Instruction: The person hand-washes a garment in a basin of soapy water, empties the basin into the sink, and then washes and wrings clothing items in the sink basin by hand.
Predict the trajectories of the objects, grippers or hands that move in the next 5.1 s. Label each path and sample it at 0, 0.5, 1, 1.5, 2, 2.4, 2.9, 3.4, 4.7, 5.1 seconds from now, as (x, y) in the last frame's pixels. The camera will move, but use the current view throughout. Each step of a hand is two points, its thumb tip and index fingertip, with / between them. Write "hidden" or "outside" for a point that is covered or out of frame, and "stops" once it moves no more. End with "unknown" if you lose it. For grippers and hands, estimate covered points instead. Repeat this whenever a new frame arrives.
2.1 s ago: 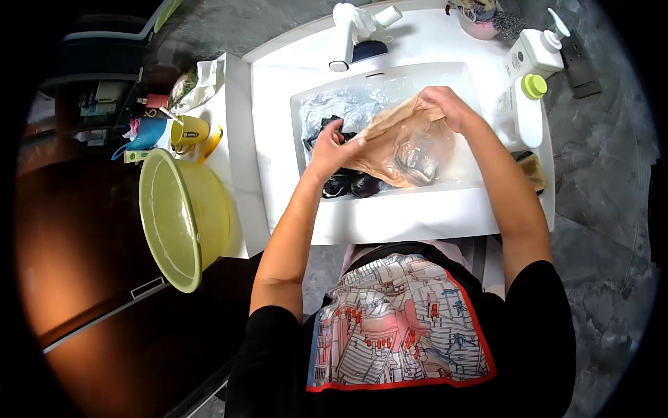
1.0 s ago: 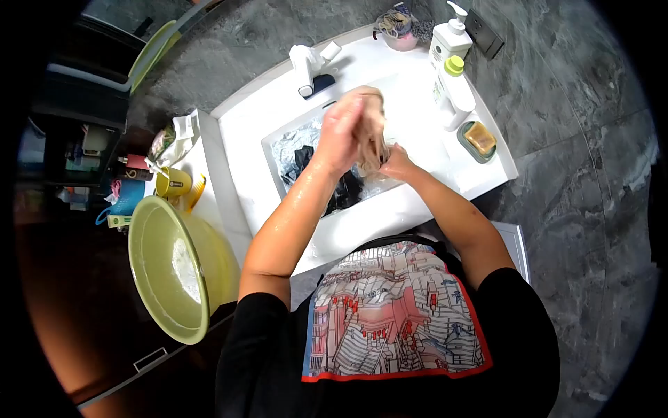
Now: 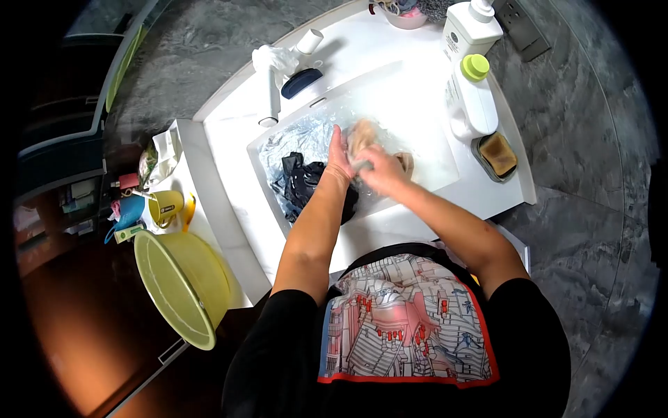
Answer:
beige garment: (365, 141) (373, 176) (372, 144) (359, 145) (375, 167) (375, 140) (356, 153) (359, 150) (361, 146) (340, 141)
left hand: (343, 124)/(363, 127) (363, 139)/(371, 137) (359, 143)/(353, 127) (343, 124)/(365, 126) (360, 136)/(376, 135) (371, 140)/(355, 118) (336, 125)/(358, 126) (339, 132)/(355, 124) (336, 141)/(334, 138) (314, 131)/(349, 127)
right hand: (364, 169)/(358, 152) (360, 139)/(366, 134) (386, 146)/(386, 126) (340, 176)/(346, 167) (365, 129)/(374, 125) (394, 142)/(390, 124) (336, 187)/(332, 176) (363, 117)/(373, 104) (382, 160)/(376, 138) (338, 167)/(334, 167)

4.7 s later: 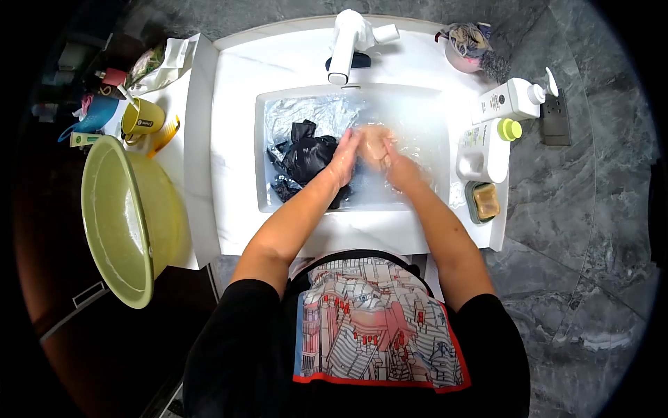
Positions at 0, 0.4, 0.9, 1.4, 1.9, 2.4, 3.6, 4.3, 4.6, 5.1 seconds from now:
beige garment: (375, 145) (371, 132) (378, 135) (383, 142) (382, 136) (376, 139) (376, 139) (362, 161) (385, 152) (370, 162)
left hand: (361, 131)/(352, 127) (345, 112)/(375, 124) (388, 145)/(389, 149) (359, 128)/(364, 125) (371, 122)/(364, 121) (388, 144)/(391, 137) (366, 153)/(363, 133) (361, 127)/(381, 132) (367, 122)/(389, 128) (357, 133)/(384, 138)
right hand: (387, 166)/(389, 145) (366, 155)/(362, 154) (351, 154)/(360, 152) (417, 129)/(419, 136) (394, 146)/(398, 135) (348, 177)/(342, 178) (400, 165)/(399, 143) (378, 184)/(380, 186) (419, 139)/(407, 126) (409, 134)/(406, 131)

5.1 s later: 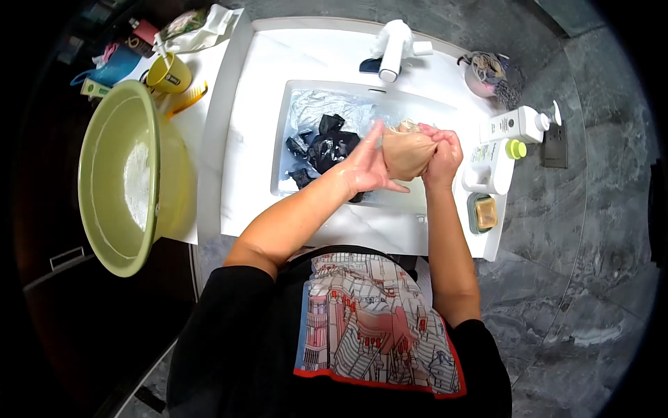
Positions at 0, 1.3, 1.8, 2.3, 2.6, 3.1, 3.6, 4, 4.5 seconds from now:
beige garment: (407, 153) (382, 158) (231, 139) (235, 151) (242, 151) stops
light gray garment: (329, 106) (329, 106) (329, 106) (330, 106) (344, 117) (371, 134) (359, 137) (375, 156) (409, 152)
left hand: (393, 127)/(415, 137) (394, 166)/(393, 161) (270, 148)/(265, 129) (289, 166)/(279, 142) (289, 167)/(278, 141) (341, 147)/(338, 132) (312, 114)/(316, 108) (346, 185)/(358, 184) (358, 131)/(369, 113)
right hand: (436, 138)/(434, 135) (396, 149)/(391, 146) (312, 161)/(301, 153) (351, 124)/(362, 124) (362, 108)/(368, 113) (380, 92)/(391, 97) (444, 115)/(440, 117) (443, 116)/(439, 110) (485, 128)/(471, 113)

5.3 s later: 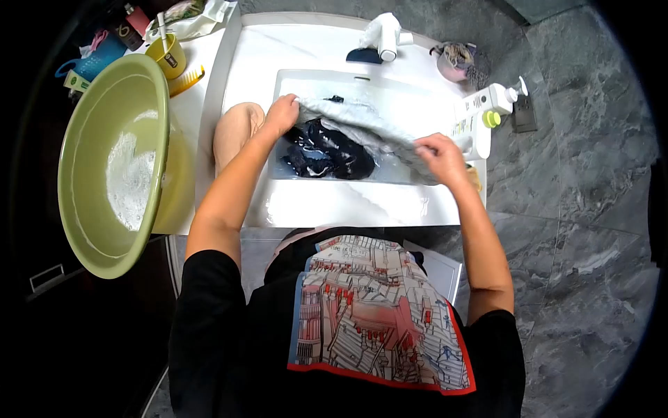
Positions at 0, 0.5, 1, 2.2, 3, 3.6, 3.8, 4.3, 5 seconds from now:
light gray garment: (363, 127) (367, 144) (371, 141) (422, 105) (382, 130) (382, 133) (397, 132) (376, 133) (383, 109)
left hand: (297, 99)/(300, 96) (348, 152)/(348, 146) (349, 165)/(344, 155) (415, 63)/(412, 64) (354, 91)/(363, 103) (372, 103)/(384, 111) (384, 100)/(398, 107) (357, 120)/(357, 110) (365, 95)/(379, 106)
right hand: (421, 148)/(420, 143) (395, 192)/(399, 179) (408, 178)/(411, 171) (428, 122)/(432, 117) (391, 127)/(387, 117) (378, 103)/(385, 104) (399, 104)/(402, 109) (390, 140)/(395, 127) (362, 121)/(368, 116)

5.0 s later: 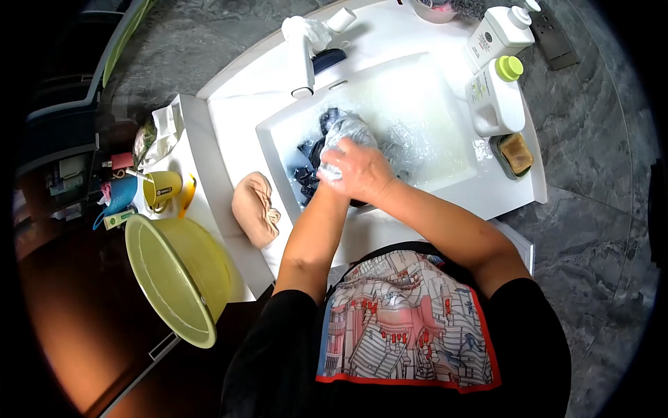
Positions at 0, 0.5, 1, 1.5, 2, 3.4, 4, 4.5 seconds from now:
light gray garment: (352, 138) (386, 135) (379, 134) (347, 141) (380, 139) (360, 144) (379, 142) (371, 145)
left hand: (336, 116)/(358, 121) (350, 110)/(352, 109) (347, 120)/(348, 118) (344, 115)/(358, 115) (353, 120)/(370, 118) (348, 126)/(364, 123) (361, 139)/(352, 119) (341, 110)/(371, 117)
right hand: (329, 172)/(334, 162) (399, 99)/(410, 95) (396, 127)/(400, 112) (334, 188)/(330, 172) (394, 102)/(403, 95) (347, 140)/(355, 131) (404, 147)/(400, 120) (355, 174)/(341, 156)

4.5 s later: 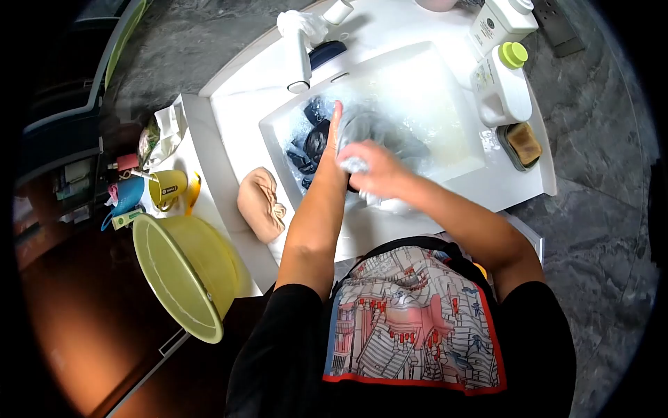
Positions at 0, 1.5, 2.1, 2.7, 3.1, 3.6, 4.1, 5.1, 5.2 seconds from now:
light gray garment: (374, 137) (399, 127) (393, 144) (399, 158) (392, 133) (380, 139) (400, 143) (379, 158) (391, 150)
left hand: (343, 103)/(373, 109) (351, 107)/(349, 108) (352, 96)/(373, 95) (379, 113)/(395, 111) (373, 132)/(361, 109) (353, 108)/(378, 114) (371, 108)/(392, 109) (364, 112)/(380, 108) (372, 116)/(388, 113)
right hand: (358, 168)/(343, 149) (419, 73)/(426, 76) (386, 123)/(381, 110) (375, 100)/(380, 103) (409, 110)/(412, 98) (358, 169)/(356, 165) (401, 96)/(409, 97) (357, 126)/(364, 125) (373, 104)/(379, 105)

